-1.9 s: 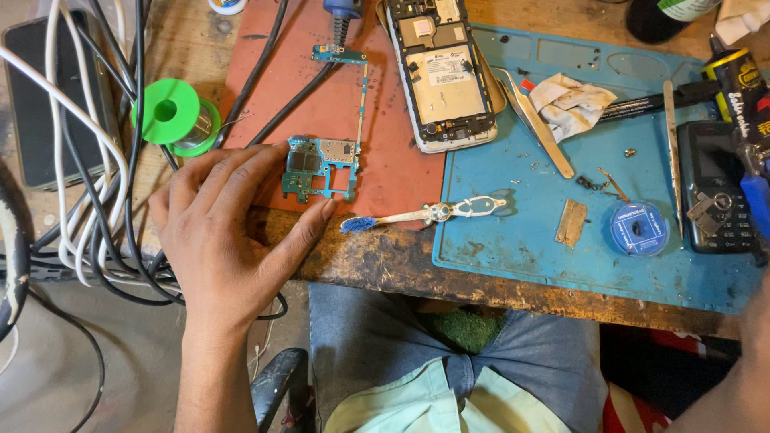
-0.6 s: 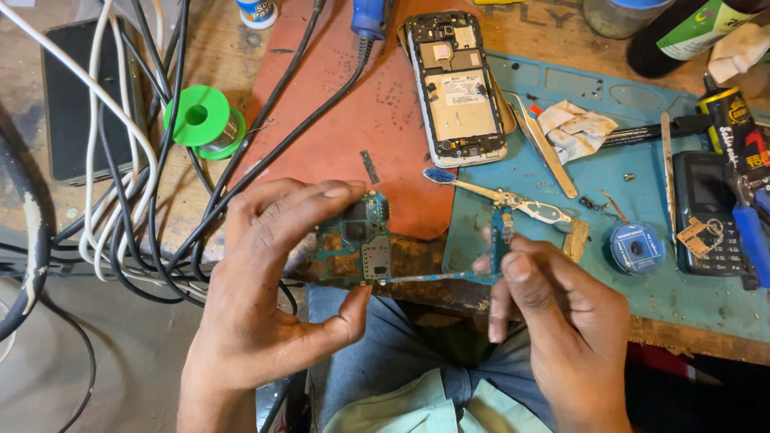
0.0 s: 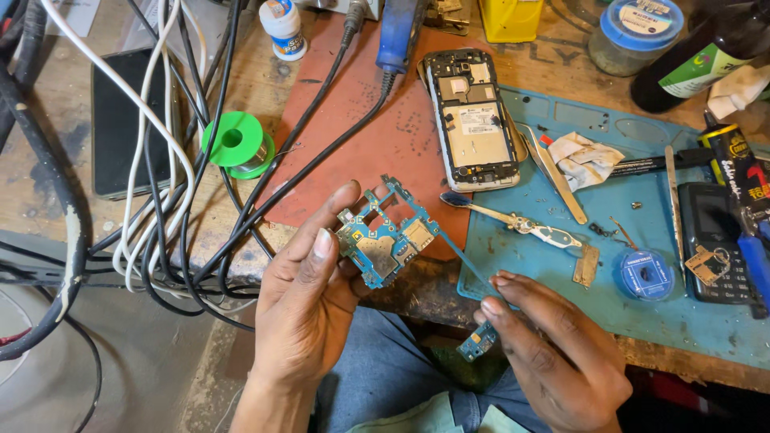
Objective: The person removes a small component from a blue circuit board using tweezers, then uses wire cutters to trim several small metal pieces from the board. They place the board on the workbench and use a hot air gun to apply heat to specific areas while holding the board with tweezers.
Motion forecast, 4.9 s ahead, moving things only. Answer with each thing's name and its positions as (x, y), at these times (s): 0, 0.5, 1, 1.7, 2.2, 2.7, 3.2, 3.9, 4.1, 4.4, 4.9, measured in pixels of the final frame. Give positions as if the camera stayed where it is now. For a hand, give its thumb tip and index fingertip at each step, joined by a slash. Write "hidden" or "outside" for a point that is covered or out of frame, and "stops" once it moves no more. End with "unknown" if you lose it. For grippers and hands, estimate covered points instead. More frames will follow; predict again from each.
blue circuit board: (385, 238) (388, 233) (391, 243) (394, 245) (386, 245) (335, 252) (362, 269) (383, 243) (387, 247) stops
curved metal tweezers: (555, 177) (555, 177) (555, 177) (555, 177) (555, 177) (555, 177) (555, 177) (544, 169) (550, 162) (548, 159) (621, 150)
small metal shield cover: hidden hidden (408, 266) (407, 263) (398, 273) (354, 276) (377, 283) (374, 260) stops
left hand: (318, 241)/(348, 199) (328, 250)/(345, 195) (350, 251)/(354, 204) (349, 250)/(354, 206) (350, 244)/(358, 205) (257, 263)/(304, 178) (316, 275)/(345, 195) (334, 198)/(397, 186) (337, 199)/(400, 196) (340, 199)/(398, 207) (344, 197)/(394, 217)
right hand: (492, 313)/(491, 297) (503, 307)/(507, 280) (517, 296)/(510, 270) (516, 301)/(519, 283) (515, 350)/(521, 321) (482, 317)/(480, 253) (566, 215)/(590, 198) (555, 195)/(575, 189) (557, 190)/(573, 175) (553, 184)/(575, 174) (620, 167)/(664, 142)

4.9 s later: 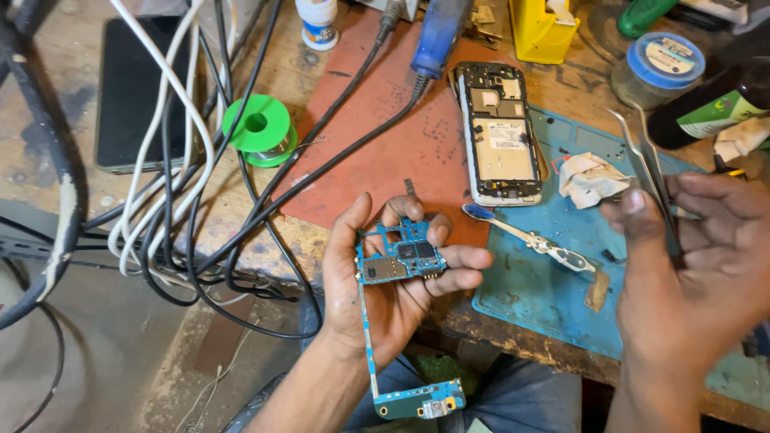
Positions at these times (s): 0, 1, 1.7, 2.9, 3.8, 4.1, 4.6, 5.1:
blue circuit board: (399, 254) (399, 261) (400, 261) (392, 260) (425, 279) (424, 280) (424, 281) (421, 276)
curved metal tweezers: (650, 180) (464, 315) (461, 313) (450, 310) (468, 336) (467, 338) (471, 335) (596, 305)
small metal shield cover: (383, 269) (385, 277) (385, 278) (376, 275) (407, 298) (405, 295) (398, 285) hidden
left hand: (356, 195)/(409, 221) (360, 202)/(413, 229) (360, 202)/(410, 230) (366, 209)/(409, 225) (388, 212)/(463, 238) (413, 239)/(443, 239) (417, 242)/(453, 239) (405, 239)/(437, 234)
right hand: (639, 196)/(683, 176) (463, 326)/(482, 295) (460, 327)/(478, 295) (442, 325)/(462, 297) (507, 371)/(499, 344) (507, 376)/(494, 341) (496, 368)/(490, 338) (576, 319)/(614, 295)

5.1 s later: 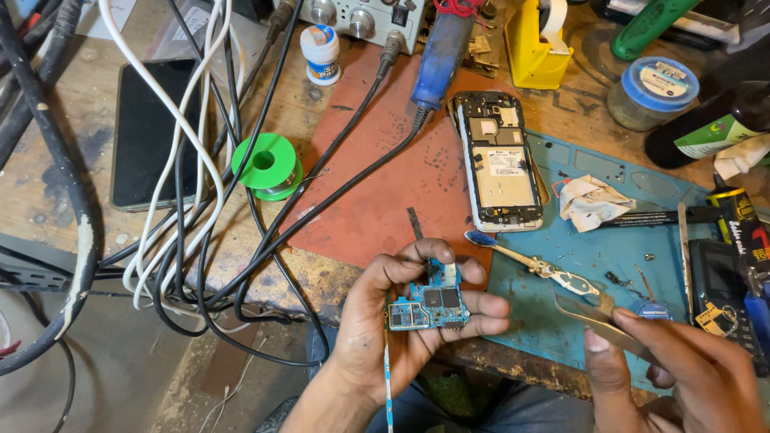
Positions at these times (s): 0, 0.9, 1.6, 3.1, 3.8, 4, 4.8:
blue circuit board: (427, 301) (410, 298) (384, 275) (423, 272) (415, 276) (417, 275) (424, 310)
curved metal tweezers: (604, 327) (540, 332) (519, 316) (519, 316) (519, 316) (519, 316) hidden
blue-handled wire cutters: hidden (763, 315) (760, 304) (564, 279) (509, 313) (506, 311) (495, 323)
left hand: (411, 264)/(442, 259) (384, 252)/(428, 249) (330, 234)/(412, 208) (427, 292)/(408, 213) (429, 289)/(415, 232) (433, 289)/(418, 232) (390, 279)/(443, 209)
right hand: (585, 340)/(622, 316) (536, 342)/(560, 322) (739, 307)/(758, 301) (553, 306)/(556, 245) (474, 318)/(521, 268) (473, 315)/(519, 265) (468, 323)/(503, 277)

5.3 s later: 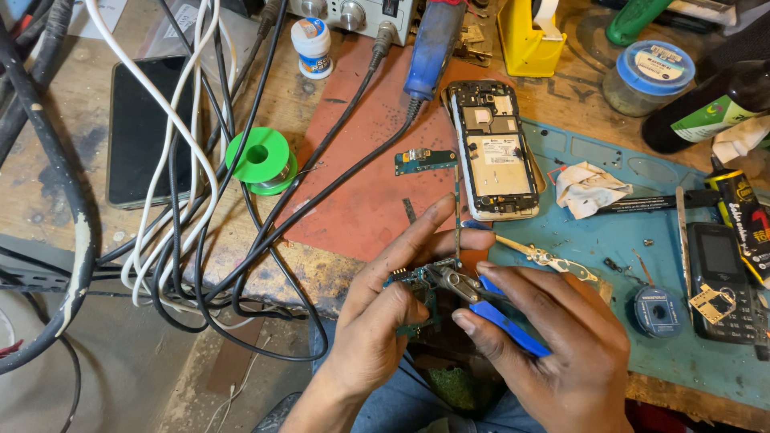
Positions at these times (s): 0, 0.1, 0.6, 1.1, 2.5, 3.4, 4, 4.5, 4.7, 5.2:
blue circuit board: (421, 289) (420, 290) (419, 291) (419, 281) (406, 278) (405, 278) (408, 283) (408, 288) stops
blue-handled wire cutters: (487, 304) (487, 304) (492, 303) (500, 303) (462, 310) (469, 297) (472, 295) (498, 277) stops
left hand: (411, 303)/(448, 204) (411, 301)/(447, 207) (411, 306)/(448, 206) (413, 306)/(436, 192) (402, 310)/(407, 192) (408, 308)/(406, 193) (415, 309)/(415, 196) (378, 272)/(462, 218) (369, 265)/(453, 222) (366, 248)/(461, 218)
right hand: (465, 318)/(491, 266) (467, 317)/(490, 266) (469, 320)/(485, 271) (471, 314)/(506, 261) (435, 317)/(465, 265) (446, 310)/(479, 252) (449, 303)/(485, 252) (481, 291)/(501, 242) (479, 291)/(501, 240) (469, 299)/(492, 240)

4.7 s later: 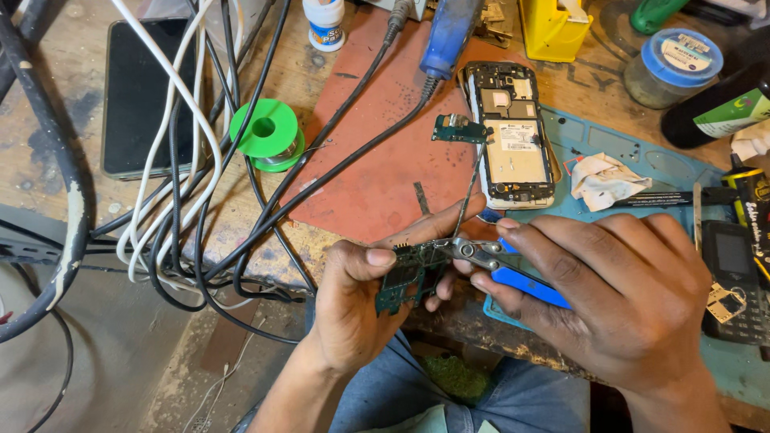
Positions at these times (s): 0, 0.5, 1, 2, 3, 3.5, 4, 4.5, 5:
blue circuit board: (411, 273) (411, 276) (412, 279) (430, 262) (417, 268) (411, 278) (419, 278) (438, 319) (421, 276)
blue-handled wire cutters: (505, 265) (502, 267) (501, 273) (501, 286) (499, 290) (504, 295) (507, 293) (521, 323) (503, 281)
left hand: (375, 249)/(461, 210) (373, 231)/(470, 206) (374, 232)/(470, 207) (440, 300)/(425, 174) (412, 299)/(441, 194) (361, 263)/(453, 219) (403, 311)/(446, 219) (378, 248)/(478, 221) (350, 206)/(455, 244)
right hand: (487, 281)/(512, 229) (476, 289)/(504, 229) (481, 293)/(504, 237) (482, 299)/(517, 238) (476, 306)/(504, 253) (487, 316)/(489, 273) (491, 316)/(503, 254) (507, 354)/(510, 288) (496, 318)/(498, 243)

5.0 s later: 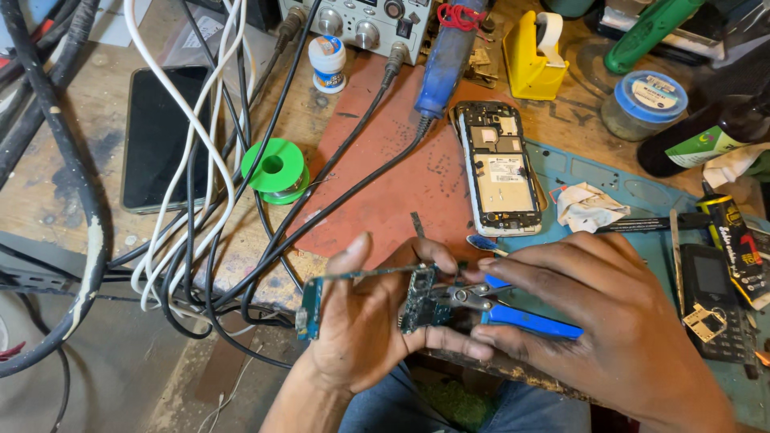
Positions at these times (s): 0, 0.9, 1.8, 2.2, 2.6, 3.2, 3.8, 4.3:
blue circuit board: (421, 301) (383, 267) (374, 264) (374, 267) (387, 276) (403, 291) (404, 295) (427, 292)
blue-handled wire cutters: (499, 304) (585, 295) (544, 308) (521, 312) (451, 320) (453, 296) (454, 297) (472, 292)
left hand: (353, 235)/(452, 270) (246, 241)/(374, 174) (239, 247)/(370, 175) (272, 252)/(377, 184) (332, 267)/(395, 208) (372, 245)/(429, 216) (378, 246)/(446, 225) (382, 242)/(452, 215)
right hand: (494, 341)/(493, 268) (670, 274)/(569, 246) (679, 299)/(505, 217) (576, 347)/(484, 247) (430, 329)/(439, 267) (422, 321)/(427, 266) (428, 317)/(433, 266) (443, 301)/(457, 261)

